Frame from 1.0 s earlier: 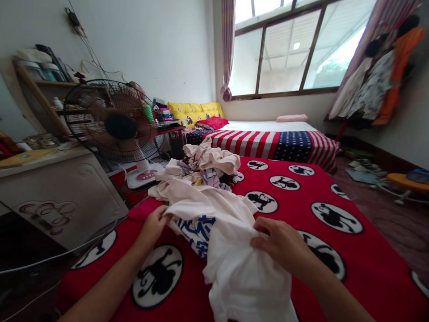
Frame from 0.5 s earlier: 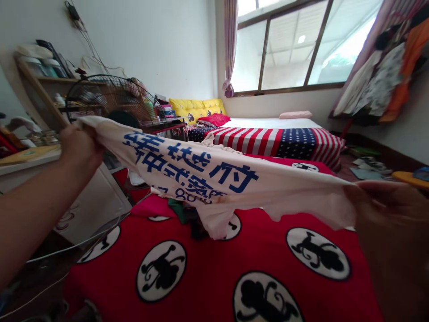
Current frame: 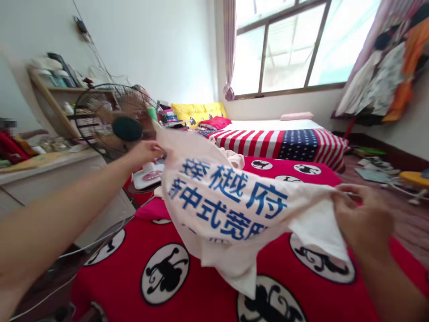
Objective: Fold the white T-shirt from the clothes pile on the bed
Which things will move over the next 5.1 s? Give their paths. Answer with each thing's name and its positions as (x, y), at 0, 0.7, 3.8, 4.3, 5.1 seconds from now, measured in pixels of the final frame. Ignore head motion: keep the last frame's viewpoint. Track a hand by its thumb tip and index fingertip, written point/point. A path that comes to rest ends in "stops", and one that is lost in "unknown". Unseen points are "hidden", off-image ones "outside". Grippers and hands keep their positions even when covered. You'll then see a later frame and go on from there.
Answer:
white T-shirt with blue lettering: (228, 206) (237, 227) (349, 267) (324, 248) (270, 269)
left hand: (171, 151)/(170, 157) (199, 239)/(209, 234) (309, 238)/(295, 212) (293, 221)/(273, 193) (231, 248)/(240, 242)
right hand: (336, 190)/(341, 185) (254, 265)/(242, 261) unknown

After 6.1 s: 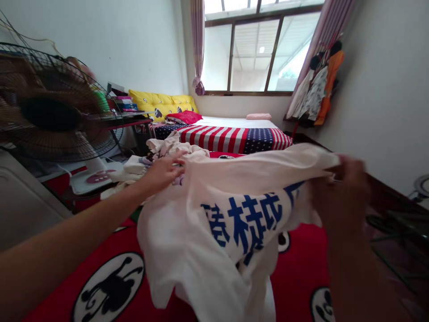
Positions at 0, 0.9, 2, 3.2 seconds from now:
white T-shirt with blue lettering: (231, 228) (223, 238) (234, 268) (241, 195)
left hand: (187, 172)/(187, 164) (198, 206)/(198, 197) (152, 227)/(155, 233) unknown
right hand: (304, 175)/(322, 156) (242, 229)/(241, 202) (310, 200)/(293, 195) (288, 160)/(296, 153)

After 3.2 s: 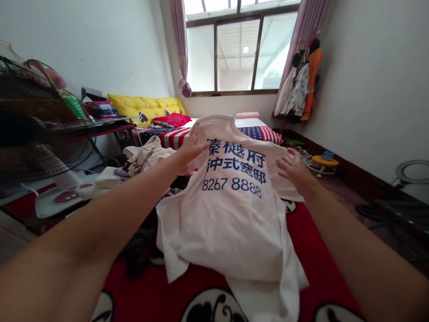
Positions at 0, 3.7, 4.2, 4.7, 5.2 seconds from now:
white T-shirt with blue lettering: (231, 201) (235, 259) (226, 254) (216, 249) (215, 252)
right hand: (277, 160)/(285, 152) (301, 196)/(304, 192) (239, 176)/(235, 173) (207, 180)/(208, 176) (219, 178)/(221, 179)

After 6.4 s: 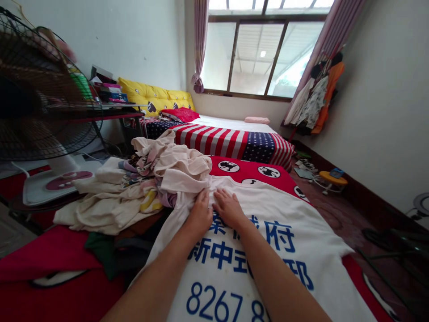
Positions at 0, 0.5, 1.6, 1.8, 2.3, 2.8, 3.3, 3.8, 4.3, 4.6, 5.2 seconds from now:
white T-shirt with blue lettering: (231, 291) (241, 300) (242, 304) (239, 301) (238, 300) (243, 297) (242, 311) (241, 315) (241, 317) outside outside
left hand: (213, 207)/(216, 190) (208, 202)/(205, 186) (218, 212)/(218, 201) (237, 205)/(233, 193) (230, 187)/(223, 177) (229, 186)/(223, 177) (230, 186)/(223, 177) (230, 187)/(224, 177) (242, 251)/(239, 227) (235, 246)/(232, 224) (224, 239)/(217, 218)
right hand: (217, 204)/(214, 192) (236, 201)/(243, 191) unknown

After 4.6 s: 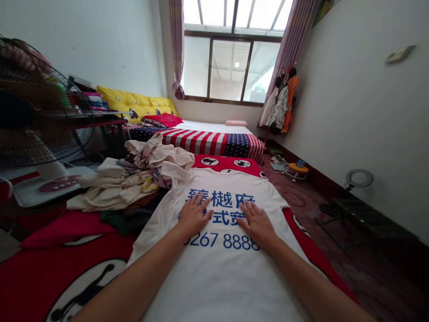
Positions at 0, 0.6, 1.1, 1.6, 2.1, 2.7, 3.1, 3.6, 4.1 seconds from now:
white T-shirt with blue lettering: (221, 255) (220, 255) (215, 252) (216, 253) (216, 251) (223, 259) (223, 258) (226, 256) (236, 256)
left hand: (213, 210)/(211, 198) (206, 207)/(200, 196) (170, 182)/(165, 166) (182, 165)/(179, 169) (215, 154)/(213, 157) (147, 257)/(134, 257) (139, 264)/(124, 280) (191, 258)/(175, 273) (229, 275)/(221, 291)
right hand: (237, 219)/(240, 204) (229, 213)/(231, 204) (217, 213)/(216, 206) (218, 214)/(216, 206) (219, 214)/(217, 208) (220, 213)/(218, 208) (216, 201)/(219, 197) (214, 182)/(215, 175) (226, 191)/(225, 184)

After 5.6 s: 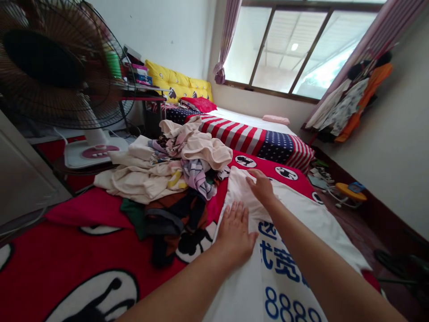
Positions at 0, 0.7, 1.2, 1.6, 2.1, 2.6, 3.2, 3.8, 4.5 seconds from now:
white T-shirt with blue lettering: (275, 282) (277, 315) (275, 310) (275, 311) (275, 321) outside outside (266, 298) (264, 277)
left hand: (259, 231)/(248, 208) (256, 230)/(247, 208) (254, 231)/(252, 215) (254, 231)/(252, 213) (251, 225)/(252, 209) (267, 231)/(279, 212) (275, 203)/(273, 198) (258, 214)/(257, 212) (249, 213)/(258, 205)
right hand: (249, 180)/(247, 173) (272, 214)/(270, 207) (376, 270)/(369, 261) (373, 245)/(368, 240) (385, 318)/(373, 312) outside outside (303, 292)/(295, 289) (263, 189)/(262, 189)

